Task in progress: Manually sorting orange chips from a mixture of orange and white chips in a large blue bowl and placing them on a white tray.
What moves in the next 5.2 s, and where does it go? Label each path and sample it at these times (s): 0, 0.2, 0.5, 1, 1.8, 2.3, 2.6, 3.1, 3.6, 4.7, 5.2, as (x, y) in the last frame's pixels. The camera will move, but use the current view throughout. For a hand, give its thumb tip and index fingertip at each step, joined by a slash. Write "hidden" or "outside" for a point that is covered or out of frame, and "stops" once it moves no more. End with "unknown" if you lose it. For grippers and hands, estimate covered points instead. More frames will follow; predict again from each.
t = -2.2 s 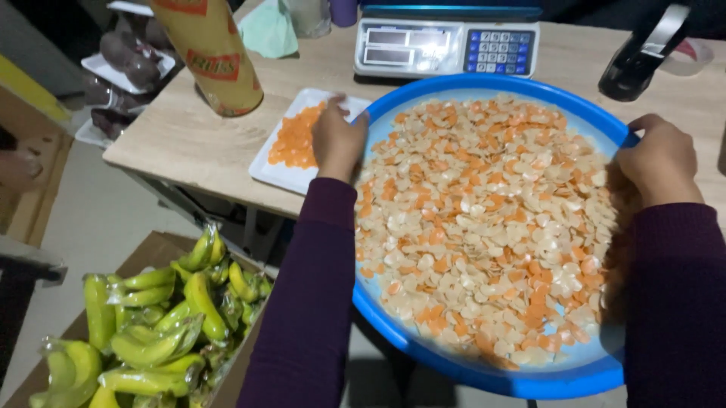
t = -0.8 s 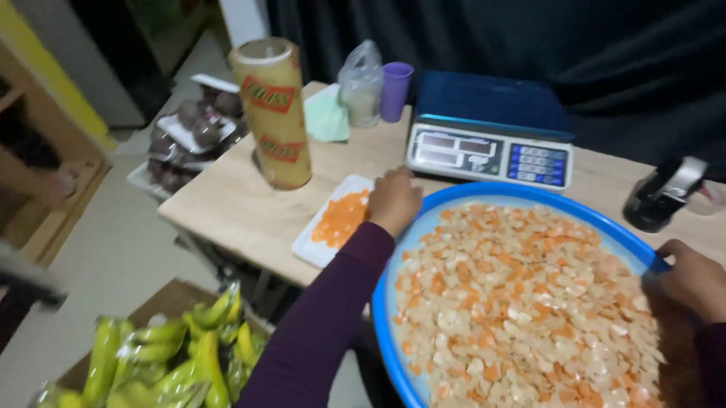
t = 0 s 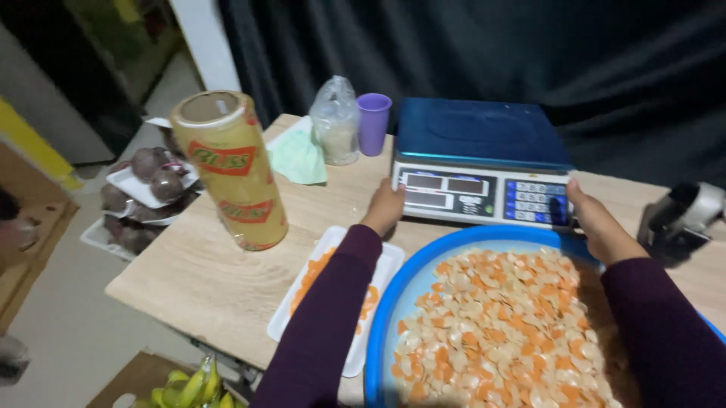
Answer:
large blue bowl of chips: (533, 346) (533, 346) (533, 346) (533, 346) (569, 340) (554, 330) stops
digital scale with blue top: (482, 162) (469, 161) (451, 157) (446, 156) (446, 157) (446, 156) (436, 154) (427, 170) (432, 170) (428, 166) (435, 167)
clear plastic bag: (336, 122) (336, 122) (336, 122) (336, 122) (336, 122) (336, 122) (336, 122) (336, 122) (330, 107) (302, 109) (294, 119)
purple plastic cup: (373, 124) (373, 124) (373, 124) (373, 124) (373, 124) (373, 124) (373, 124) (373, 124) (373, 124) (373, 124) (363, 101)
left hand: (400, 185)/(398, 183) (385, 184)/(381, 174) (367, 184)/(363, 175) (362, 181)/(359, 172) (362, 181)/(362, 160) (365, 179)/(362, 161) (351, 169)/(349, 153) (330, 175)/(333, 161) (335, 149)/(317, 128) (318, 130)/(280, 102) (357, 94)/(357, 94)
right hand: (572, 178)/(557, 193) (552, 174)/(551, 194) (525, 177)/(530, 195) (514, 199)/(523, 196) (581, 216)/(581, 215) (515, 174)/(527, 189) (501, 170)/(514, 191) (481, 198)/(497, 213) (494, 212)/(490, 221) (490, 202)/(484, 208) (493, 209)/(489, 208)

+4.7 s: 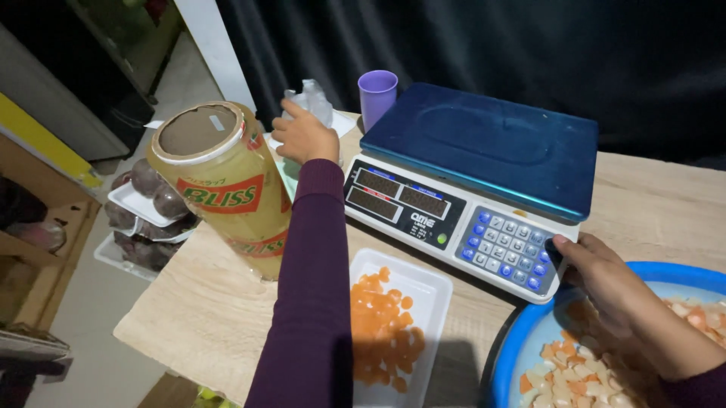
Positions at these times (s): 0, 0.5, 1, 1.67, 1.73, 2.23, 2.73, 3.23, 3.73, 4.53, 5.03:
large blue bowl of chips: (613, 357) (613, 357) (613, 357) (613, 357) (613, 357) (613, 357) outside outside outside outside outside
digital scale with blue top: (471, 184) (479, 184) (462, 178) (449, 186) stops
clear plastic bag: (311, 107) (295, 126) stops
purple plastic cup: (378, 97) (387, 89) (364, 96) (354, 96) (356, 96) (355, 138) stops
left hand: (331, 130)/(285, 101) (377, 85)/(377, 84) (358, 92)/(354, 89) (353, 98)/(344, 90) (354, 95)/(347, 90) (529, 227)/(560, 208) outside/(512, 380) outside/(475, 367) (577, 309)/(579, 288) (617, 315)/(629, 310) (659, 381)/(664, 364)
right hand: (557, 235)/(545, 238) (559, 242)/(551, 235) (531, 247)/(520, 243) (530, 252)/(517, 209) (531, 257)/(515, 209) (637, 258)/(648, 206) outside outside outside outside outside

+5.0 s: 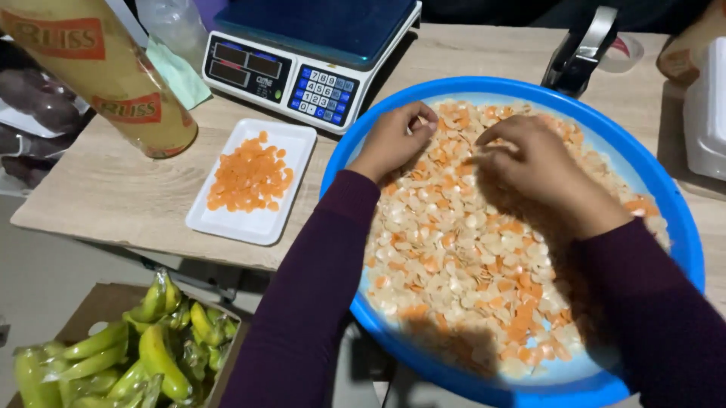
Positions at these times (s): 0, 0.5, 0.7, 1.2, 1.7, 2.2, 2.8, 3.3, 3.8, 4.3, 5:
handful of orange chips: hidden hidden hidden (470, 161) (461, 158) (450, 160) hidden hidden hidden hidden (421, 138)
left hand: (432, 139)/(437, 129) (448, 180)/(451, 177) (450, 198)/(449, 189) (480, 152)/(479, 146) (469, 148)/(473, 140) (447, 132)/(464, 148) (440, 126)/(451, 131) (450, 127)/(458, 135) (440, 116)/(446, 124) (473, 151)/(461, 154) (425, 109)/(432, 128)
right hand: (484, 160)/(482, 150) (474, 191)/(474, 181) (486, 171)/(488, 165) (486, 159)/(485, 147) (486, 165)/(486, 153) (485, 156)/(484, 149) (463, 183)/(461, 172) (507, 157)/(491, 147) (456, 177)/(451, 169) (472, 149)/(470, 147) (452, 196)/(454, 185)

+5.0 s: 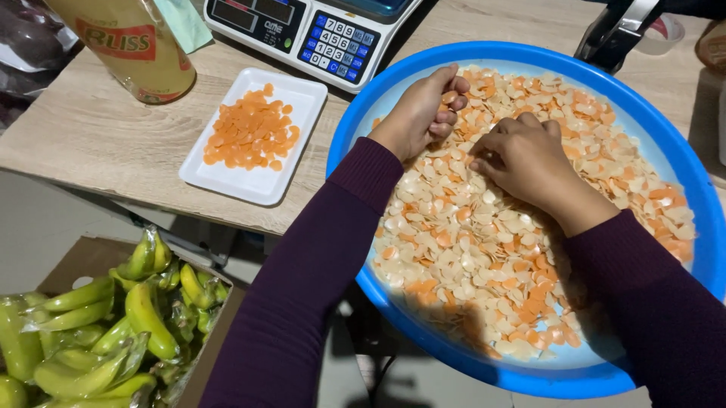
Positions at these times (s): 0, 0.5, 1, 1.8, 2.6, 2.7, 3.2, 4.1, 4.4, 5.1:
handful of orange chips: (447, 100) hidden hidden hidden (445, 108) (443, 111) (453, 113) (460, 136) (420, 78) (436, 97)
left hand: (455, 67)/(461, 89) (509, 106)/(499, 133) (414, 38)/(415, 60) (426, 51)/(432, 71) (459, 62)/(463, 107) (461, 64)/(464, 112) (463, 78)/(470, 109) (485, 82)/(483, 128) (424, 44)/(434, 72) (447, 54)/(449, 93)
right hand: (471, 168)/(474, 157) (503, 116)/(498, 113) (430, 195)/(422, 182) (452, 179)/(429, 155) (479, 123)/(467, 114) (491, 113)/(484, 105) (469, 129)/(464, 98) (480, 123)/(476, 116) (446, 157)/(437, 141) (480, 118)/(478, 114)

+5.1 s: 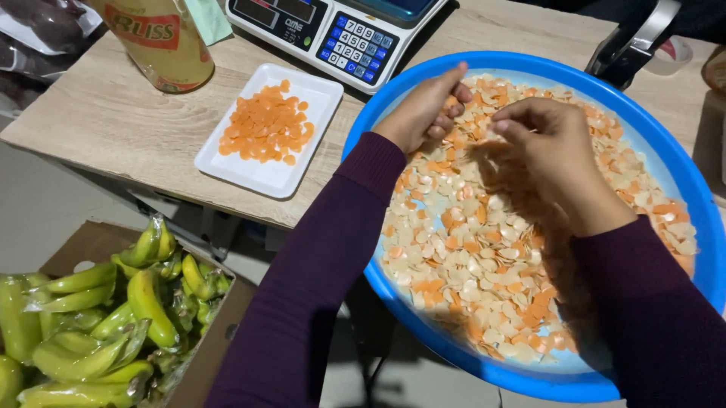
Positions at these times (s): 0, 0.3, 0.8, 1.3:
handful of orange chips: (451, 102) (475, 120) (469, 106) (463, 94)
left hand: (465, 61)/(465, 99) (502, 92)/(483, 121) (512, 109)/(498, 134) (477, 73)/(472, 93)
right hand: (494, 125)/(492, 121) (508, 119)/(509, 109) (506, 116)/(514, 109) (507, 168)/(506, 167)

